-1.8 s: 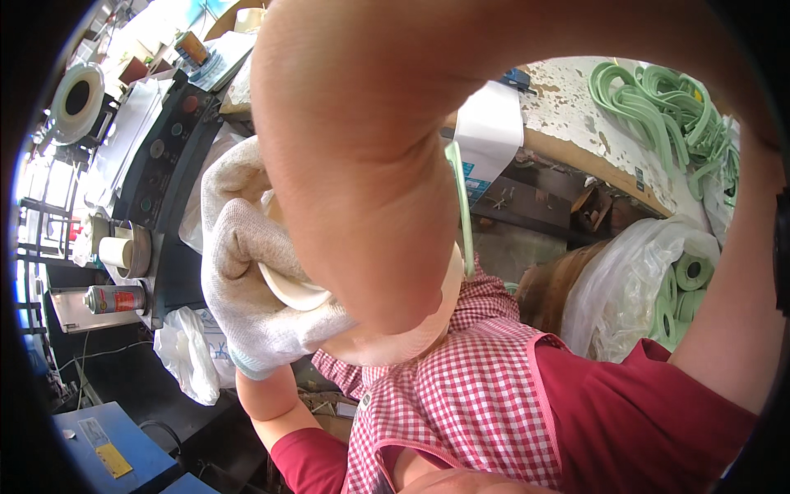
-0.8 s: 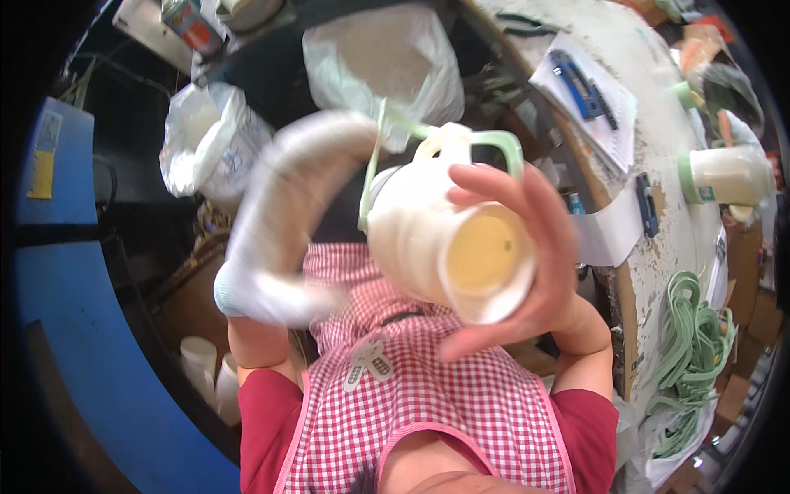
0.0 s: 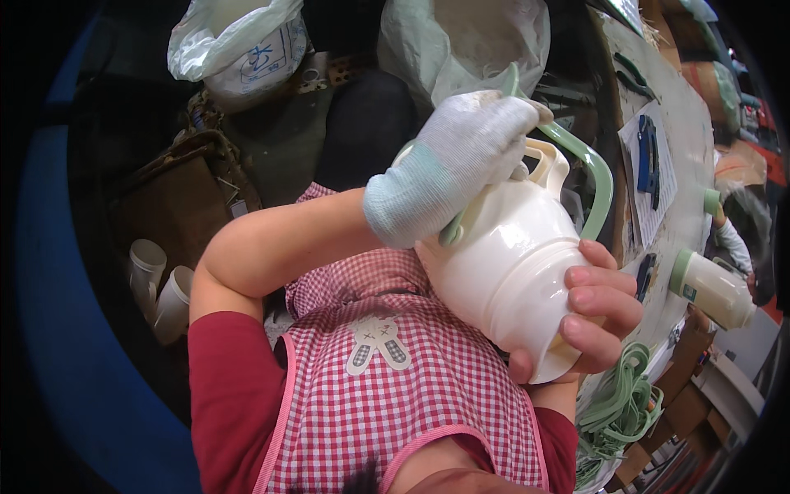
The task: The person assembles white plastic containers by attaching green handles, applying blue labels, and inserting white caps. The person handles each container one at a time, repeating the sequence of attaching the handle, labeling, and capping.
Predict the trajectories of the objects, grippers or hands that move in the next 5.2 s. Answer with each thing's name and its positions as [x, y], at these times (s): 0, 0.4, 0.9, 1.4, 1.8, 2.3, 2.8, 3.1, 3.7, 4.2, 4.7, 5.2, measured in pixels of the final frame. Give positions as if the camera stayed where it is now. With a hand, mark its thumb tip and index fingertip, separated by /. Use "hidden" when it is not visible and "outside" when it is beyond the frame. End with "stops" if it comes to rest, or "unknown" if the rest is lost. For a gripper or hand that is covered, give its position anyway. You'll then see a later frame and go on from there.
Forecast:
cream plastic jug: [512, 266] [559, 261] [684, 228] [686, 275] [695, 287] [707, 307] stops
green carry handle: [568, 138] [615, 72] [705, 220] hidden hidden hidden hidden hidden hidden hidden hidden hidden
strip of blue labels: [600, 286] [600, 286] [600, 286] [600, 286] [600, 286] [611, 286] [659, 387] [597, 461] [572, 274] [612, 291] [604, 293] [598, 297]
dark blue metal tool: [644, 277] [644, 277] [644, 277] [644, 277] [644, 277] [640, 275] [643, 306] [644, 326] [644, 326] [647, 314] [664, 271] [659, 268]
left hand: [533, 144]/[538, 130] [493, 106]/[504, 56] outside [394, 60]/[413, 85] [531, 182]/[537, 179] [601, 272]/[607, 276] [672, 371]/[687, 350] [574, 401]/[587, 395] [577, 274]/[597, 256] [603, 304]/[620, 282] stops
right hand: [496, 347]/[558, 327] [553, 335]/[632, 297] [731, 302]/[726, 282] [716, 274]/[712, 278] [584, 319]/[580, 328] [631, 279]/[639, 284] [627, 400]/[637, 404] outside [638, 275]/[634, 272] [636, 301]/[639, 308] [648, 264]/[660, 264] [639, 265]/[644, 268]

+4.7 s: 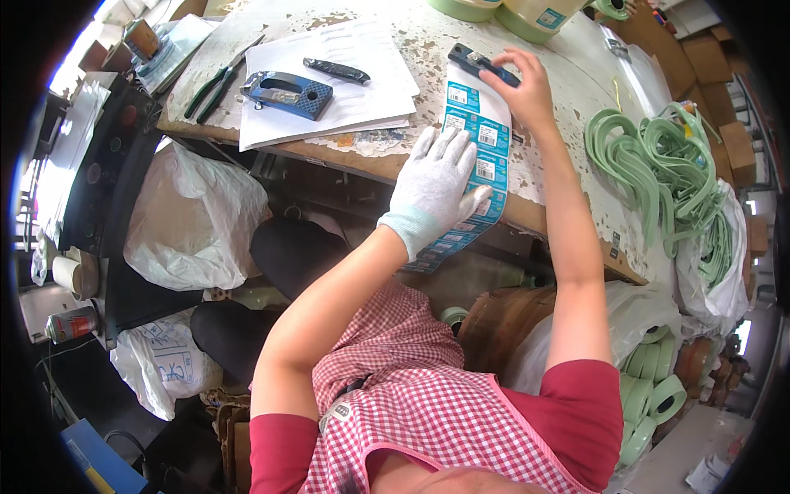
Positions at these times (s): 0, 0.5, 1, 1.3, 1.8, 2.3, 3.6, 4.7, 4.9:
cream plastic jug: hidden hidden outside outside [248, 462] [218, 390] [224, 436] [149, 420] [124, 426]
blue barcode label: hidden hidden hidden hidden [253, 260] [326, 274] [312, 367] [328, 399] [279, 422]
left hand: [486, 190]/[470, 144] [488, 183]/[473, 136] [352, 287]/[330, 270] [304, 460]/[294, 472] [277, 480]/[262, 474] [294, 387]/[276, 368] [218, 330]/[191, 315] [187, 275]/[199, 250] [180, 332]/[168, 294]
right hand: [479, 80]/[487, 58] [478, 91]/[485, 84] [492, 68]/[492, 61] [433, 127]/[453, 120] [265, 260]/[250, 245] [323, 270]/[315, 255] [311, 361]/[311, 343] [185, 266]/[201, 256] [123, 53]/[138, 49]

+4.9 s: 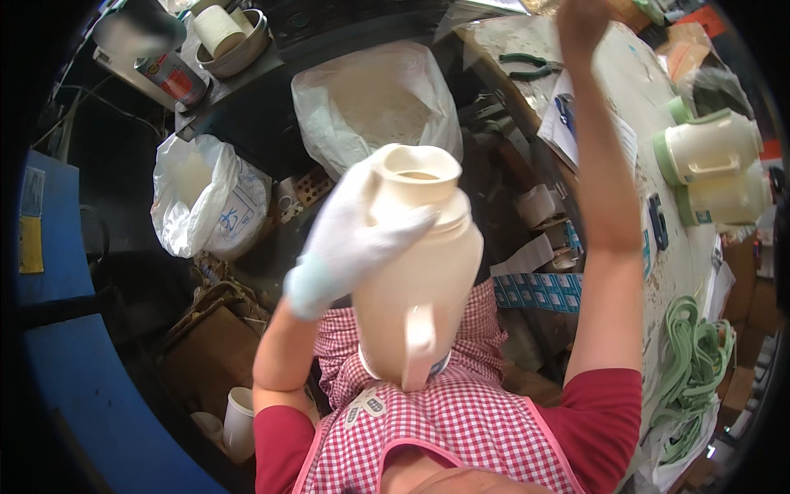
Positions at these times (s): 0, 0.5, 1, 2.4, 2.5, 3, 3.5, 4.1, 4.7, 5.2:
cream plastic jug: [417, 272] [208, 261] [277, 261] [313, 259] [313, 257] [318, 259] [370, 262] [521, 291] [455, 244] [460, 233]
blue barcode label: [438, 367] [281, 204] hidden hidden hidden hidden hidden hidden hidden hidden
black utility knife: [608, 149] [608, 149] [608, 149] [608, 149] [608, 149] [608, 149] [608, 149] [608, 116] [621, 141] [628, 135]
left hand: [406, 209]/[396, 161] [165, 300]/[119, 256] [353, 277]/[298, 218] [380, 290]/[353, 234] [379, 287]/[349, 233] [380, 291]/[346, 236] [365, 297]/[301, 227] [344, 144]/[339, 144] [387, 138]/[371, 158] [388, 127]/[375, 133]
right hand: outside [399, 120]/[399, 116] [415, 231]/[381, 193] [376, 302]/[360, 283] [374, 304]/[358, 284] [380, 298]/[358, 281] [422, 331]/[396, 320] [609, 116]/[611, 116] [622, 138]/[628, 144] [616, 123]/[628, 138]

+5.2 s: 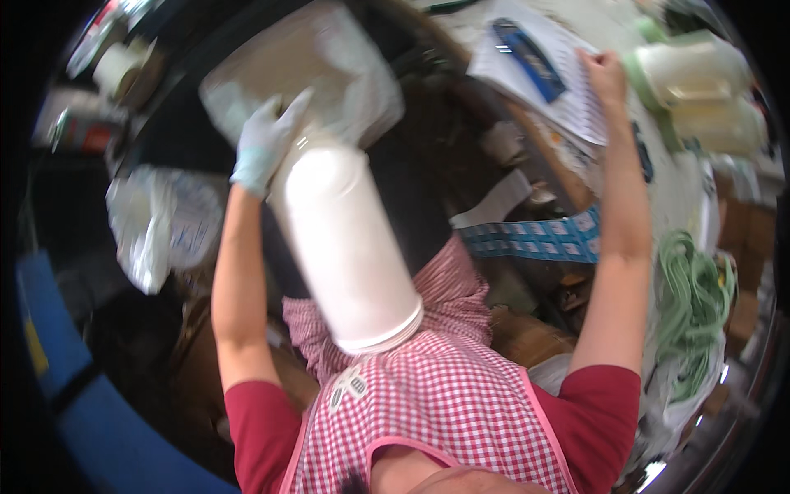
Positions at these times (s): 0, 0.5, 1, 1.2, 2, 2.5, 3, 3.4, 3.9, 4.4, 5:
cream plastic jug: [348, 241] [343, 246] [346, 247] [340, 242] [170, 131] hidden hidden hidden hidden hidden hidden
black utility knife: [592, 57] [386, 210] [370, 191] [591, 69] hidden hidden [584, 83] stops
cream plastic jug: hidden hidden hidden hidden hidden [620, 128] [335, 122] [305, 103] [286, 222] [325, 213] [391, 306]
round green base cap: hidden hidden hidden hidden hidden hidden hidden hidden hidden [588, 389] [463, 168]
left hand: [302, 104]/[294, 112] [299, 214]/[283, 180] [300, 217]/[281, 180] [282, 128]/[272, 122] [173, 320]/[222, 250] unknown
right hand: [577, 45]/[594, 60] [350, 218]/[377, 208] [358, 192]/[391, 172] [554, 53]/[580, 62] unknown

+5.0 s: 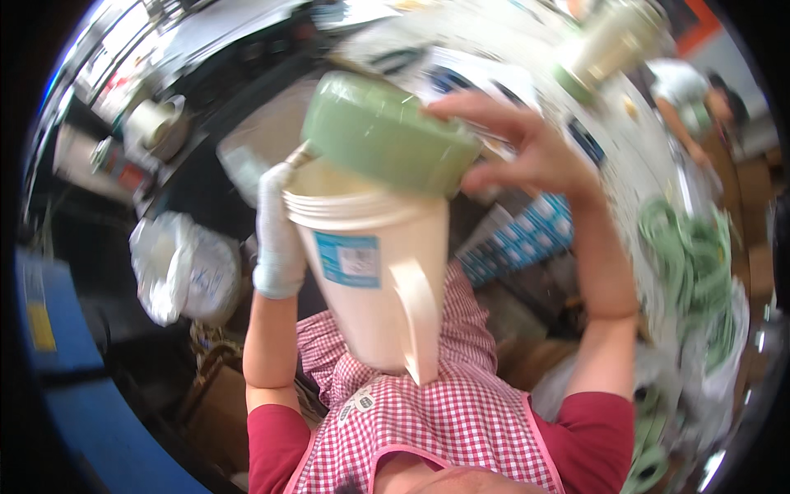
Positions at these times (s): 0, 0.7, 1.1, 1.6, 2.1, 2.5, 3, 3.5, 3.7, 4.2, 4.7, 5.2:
cream plastic jug: [377, 272] [330, 238] [335, 264] [348, 275] [356, 285] [409, 223] [326, 265] [337, 259] [337, 259] [322, 274] [393, 249] [359, 272]
round green base cap: [389, 133] [312, 170] [303, 199] [322, 205] [335, 190] [384, 142] hidden hidden hidden hidden hidden hidden
green carry handle: hidden hidden hidden hidden hidden hidden [657, 201] [690, 147] [408, 117] [297, 162] [314, 163] [279, 131]
left hand: [271, 177]/[310, 160] [270, 229]/[254, 166] [315, 285]/[256, 197] [321, 233]/[280, 196] [274, 187]/[291, 185] [405, 303]/[400, 280] [271, 206]/[281, 202] [253, 170]/[256, 163] [343, 165]/[326, 119] [230, 240]/[267, 230] [291, 214]/[313, 200] [292, 234]/[278, 212]
right hand: [481, 189]/[441, 117] [375, 126]/[332, 130] [338, 248]/[319, 161] [349, 240]/[342, 172] [353, 225]/[346, 160] [401, 177]/[416, 116] [646, 222]/[650, 217] [667, 132]/[666, 139] [497, 27]/[481, 29] [355, 169]/[336, 169] [385, 152]/[365, 150] [395, 143]/[356, 154]

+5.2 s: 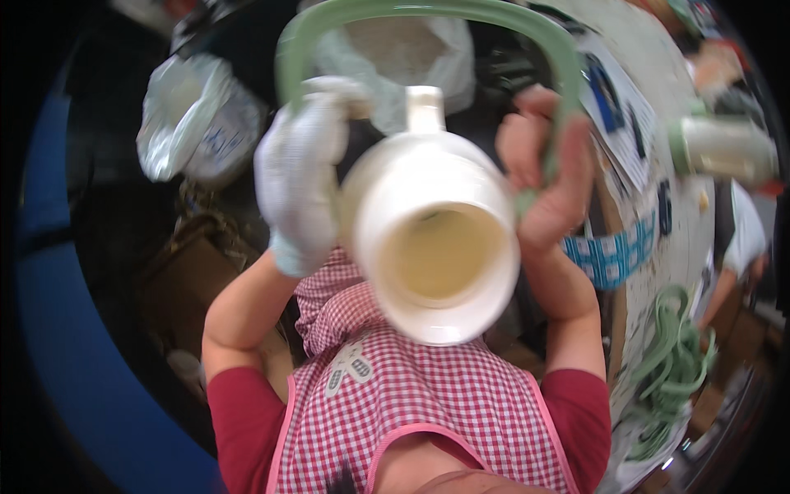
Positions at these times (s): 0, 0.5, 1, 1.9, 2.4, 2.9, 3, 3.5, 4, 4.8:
cream plastic jug: [430, 228] [465, 78] [724, 269] [714, 258] stops
green carry handle: [426, 6] [360, 268] [740, 237] hidden hidden hidden hidden hidden [741, 232] [741, 232]
cream plastic jug: [216, 346] [216, 340] [215, 336] [362, 163] [397, 184] [382, 196] [382, 195] [386, 191] [386, 185] [390, 200]
blue barcode label: hidden hidden hidden [639, 228] [525, 249] [421, 265] [417, 265] [419, 265] hidden hidden
left hand: [369, 141]/[362, 103] [176, 137]/[173, 107] [208, 333]/[206, 331] [410, 292]/[407, 271] [429, 144]/[429, 149] [379, 159]/[387, 176] [379, 160]/[387, 176] [378, 154]/[395, 165] [304, 59]/[372, 29] [408, 62]/[382, 75]
right hand: [560, 115]/[506, 93] [602, 87]/[548, 94] [734, 266]/[732, 284] [639, 221]/[642, 220] [527, 262]/[546, 246] [427, 267]/[436, 244] [423, 266]/[433, 245] [419, 210]/[401, 197] [491, 182]/[473, 165] [637, 122]/[641, 131]

